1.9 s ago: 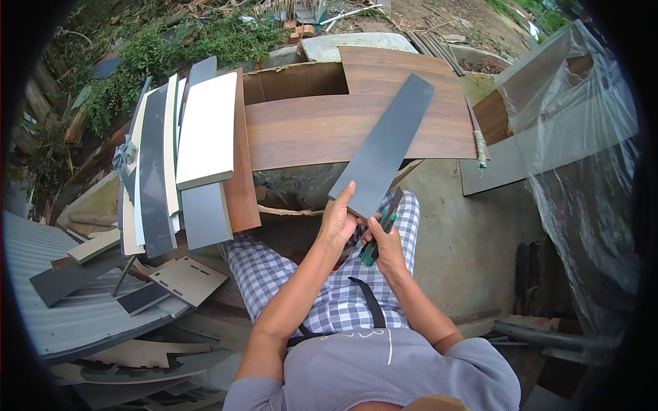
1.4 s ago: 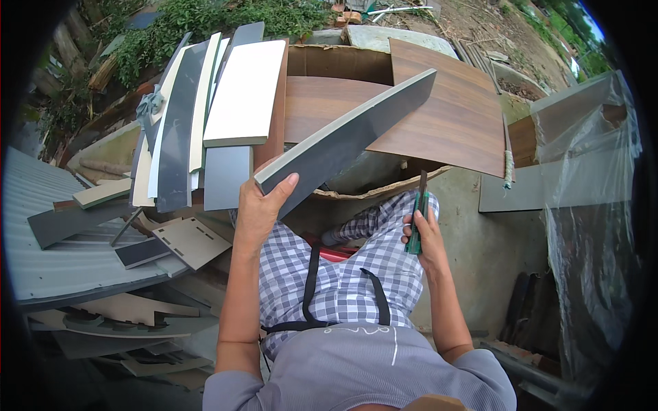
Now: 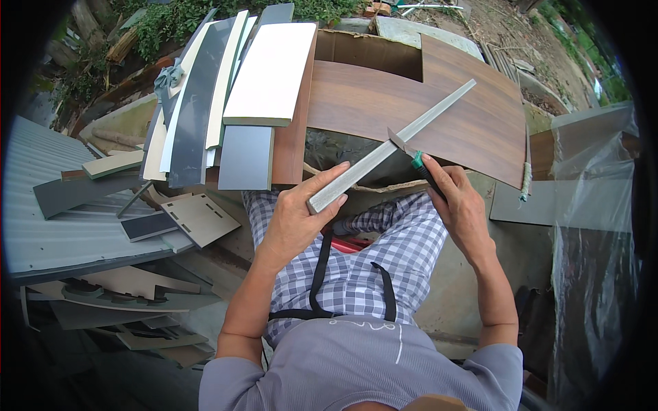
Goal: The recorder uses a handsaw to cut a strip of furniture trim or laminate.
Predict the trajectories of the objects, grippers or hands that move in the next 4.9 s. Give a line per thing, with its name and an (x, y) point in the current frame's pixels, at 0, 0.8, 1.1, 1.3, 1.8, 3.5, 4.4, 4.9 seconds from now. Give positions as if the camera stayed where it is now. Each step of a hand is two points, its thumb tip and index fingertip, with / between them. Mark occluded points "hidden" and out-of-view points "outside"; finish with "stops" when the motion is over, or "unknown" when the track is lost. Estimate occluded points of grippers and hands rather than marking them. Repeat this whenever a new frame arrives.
dark gray laminate panel: (396, 144) (398, 140) (396, 139) (394, 138) (390, 138) (380, 155) (373, 145) (371, 144)
green utility knife: (422, 164) (467, 110) (479, 102) (483, 97) (465, 123) (403, 175) (354, 219) (386, 172)
left hand: (347, 200)/(346, 162) (336, 203)/(337, 170) (332, 207)/(333, 174) (330, 205)/(329, 171) (322, 202)/(318, 173) (333, 242)/(328, 205) (331, 220)/(326, 194) (328, 222)/(322, 198)
right hand: (431, 192)/(426, 157) (475, 128)/(473, 104) (481, 113)/(481, 94) (483, 107)/(486, 91) (468, 120)/(464, 114) (382, 179)/(393, 172) (376, 237)/(366, 209) (408, 188)/(401, 161)

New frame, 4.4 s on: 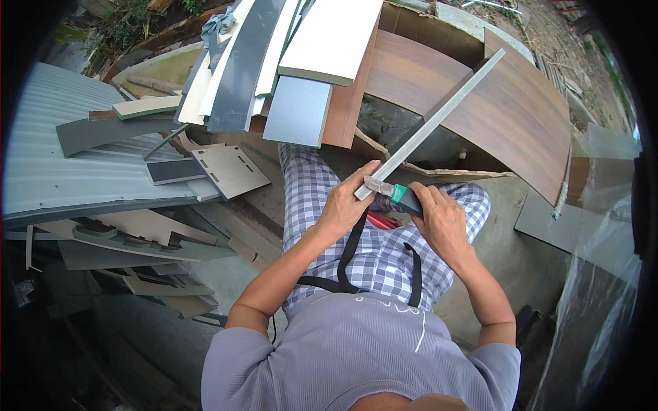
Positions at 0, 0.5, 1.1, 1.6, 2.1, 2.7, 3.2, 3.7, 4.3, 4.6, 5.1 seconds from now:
dark gray laminate panel: (432, 124) (436, 121) (448, 110) (444, 110) (423, 112) (407, 122) (396, 86) (379, 79) (384, 79) (384, 77) (376, 82)
green utility knife: (400, 195) (445, 152) (509, 77) (512, 83) (508, 96) (452, 155) (427, 102) (404, 83) (568, 180) (563, 180) (557, 195)
left hand: (375, 191)/(375, 163) (372, 193)/(371, 167) (359, 198)/(358, 171) (354, 200)/(352, 176) (360, 181)/(356, 159) (350, 175)/(360, 166) (345, 163)/(356, 153) (342, 150)/(354, 145) (332, 164)/(346, 172) (333, 166)/(346, 174) (346, 166)/(358, 172)
right hand: (417, 218)/(415, 187) (457, 176)/(457, 147) (509, 97)/(509, 84) (500, 90)/(501, 96) (500, 108)/(499, 104) (444, 153)/(442, 147) (411, 109)/(412, 104) (391, 92)/(393, 91) (548, 179)/(560, 175) (551, 184)/(560, 181) (564, 198)/(568, 202)

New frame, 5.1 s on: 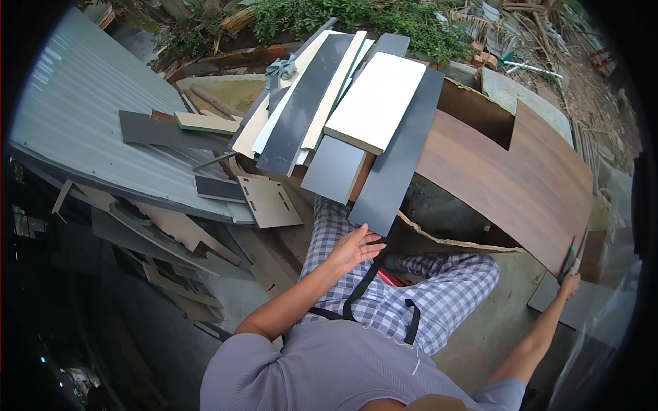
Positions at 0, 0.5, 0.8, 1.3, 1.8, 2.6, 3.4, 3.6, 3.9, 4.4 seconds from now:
dark gray laminate panel: (402, 154) (390, 173) stops
saw blade with cloth-wrapped handle: (578, 259) (593, 265) (577, 249) hidden hidden (565, 233) (563, 262) (562, 256) (557, 251) (553, 257)
thin green-edged board: (213, 161) (213, 161) (213, 161) (221, 156) (226, 157) (235, 190) (220, 189) (223, 198) stops
left hand: (367, 224)/(378, 231) (331, 241)/(338, 247) (262, 210)/(262, 213) (212, 166)/(209, 165) (211, 169)/(210, 169) (244, 228)/(241, 230) (200, 194)/(198, 190) (201, 201)/(198, 195) stops
right hand: (576, 270)/(580, 274) (575, 235)/(575, 248) (576, 220)/(575, 233) (568, 193)/(568, 208) (566, 206)/(562, 219) (552, 238)/(548, 247) (545, 263)/(543, 263) (544, 259)/(540, 260) (540, 255)/(536, 260) (536, 261)/(533, 265)

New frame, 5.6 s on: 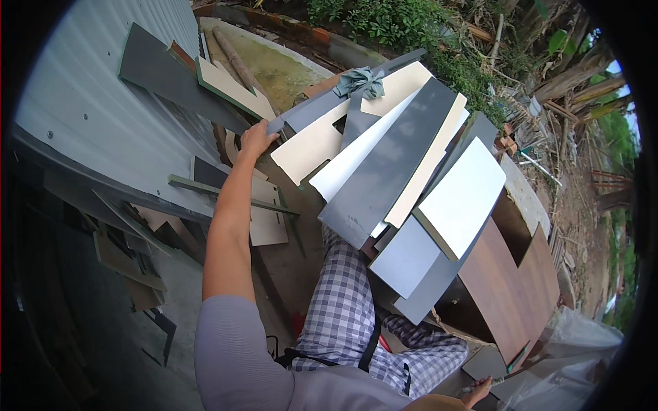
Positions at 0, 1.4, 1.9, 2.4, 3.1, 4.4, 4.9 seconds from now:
saw blade with cloth-wrapped handle: (503, 379) (508, 367) (486, 316) (472, 211) (524, 333) (456, 204) (526, 304)
long narrow gray trim strip: (339, 94) (493, 201) (496, 259) (492, 181) (505, 257) (475, 223) (494, 233)
thick white board: (462, 196) (462, 196) (462, 196) (477, 201) (521, 319) (543, 350) (543, 350)
light blue-gray notched board: (407, 256) (407, 256) (407, 256) (407, 256) (407, 256) (449, 204) (522, 299)
left hand: (277, 137)/(266, 128) (346, 186)/(347, 160) (355, 265)/(351, 242) (283, 288)/(265, 270) (363, 288)/(356, 268) (296, 311)/(282, 296) (324, 305)/(311, 290)
right hand: (493, 376)/(487, 378) (486, 375)/(484, 373) (476, 307)/(469, 303) (456, 216)/(449, 213) (509, 336)/(504, 331) (437, 208)/(430, 207) (510, 311)/(505, 307)

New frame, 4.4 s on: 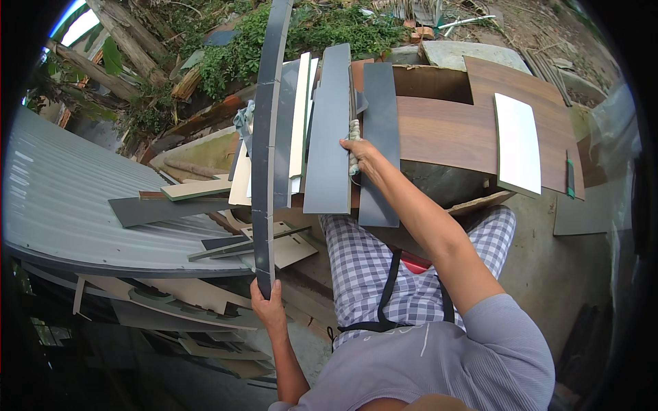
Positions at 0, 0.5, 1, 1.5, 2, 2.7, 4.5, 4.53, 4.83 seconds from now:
saw blade with cloth-wrapped handle: (354, 121) (504, 123) (534, 136) (476, 149) (471, 145) (457, 120) (483, 170) (482, 169) (479, 144)
long narrow gray trim strip: (264, 139) (296, 123) (377, 123) (450, 155) (438, 148) (444, 135) stops
light blue-gray notched board: (330, 129) (479, 123) (511, 144) (506, 141) stops
left hand: (278, 280)/(266, 276) (292, 265)/(281, 261) (324, 231)/(310, 222) (359, 210)/(348, 194) (355, 166)/(349, 147) (428, 149)/(429, 126) (452, 140)/(448, 132) stops
right hand: (341, 139)/(340, 142) (493, 144)/(490, 147) (533, 157)/(532, 160) (511, 156)/(507, 131) (506, 155)/(494, 139) (492, 147)/(491, 131) (482, 210)/(491, 190) (481, 211)/(490, 190) (481, 179)/(487, 158)

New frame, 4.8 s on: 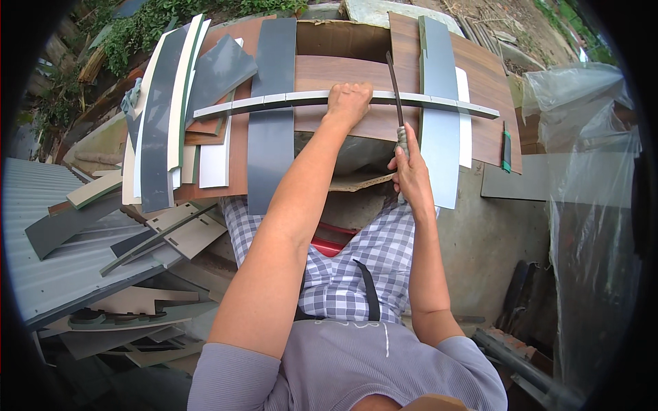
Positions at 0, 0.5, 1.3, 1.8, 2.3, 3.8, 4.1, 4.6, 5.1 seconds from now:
saw blade with cloth-wrapped handle: (399, 111) (400, 108) (398, 100) (397, 94) (399, 114) (397, 95) (401, 141) (403, 126) (398, 103)
right hand: (400, 152)/(408, 128) (402, 148)/(409, 125) (397, 137)/(405, 114) (397, 129)/(405, 107) (399, 157)/(409, 134) (396, 132)/(406, 111) (400, 183)/(411, 159) (400, 168)/(410, 144) (395, 137)/(405, 115)

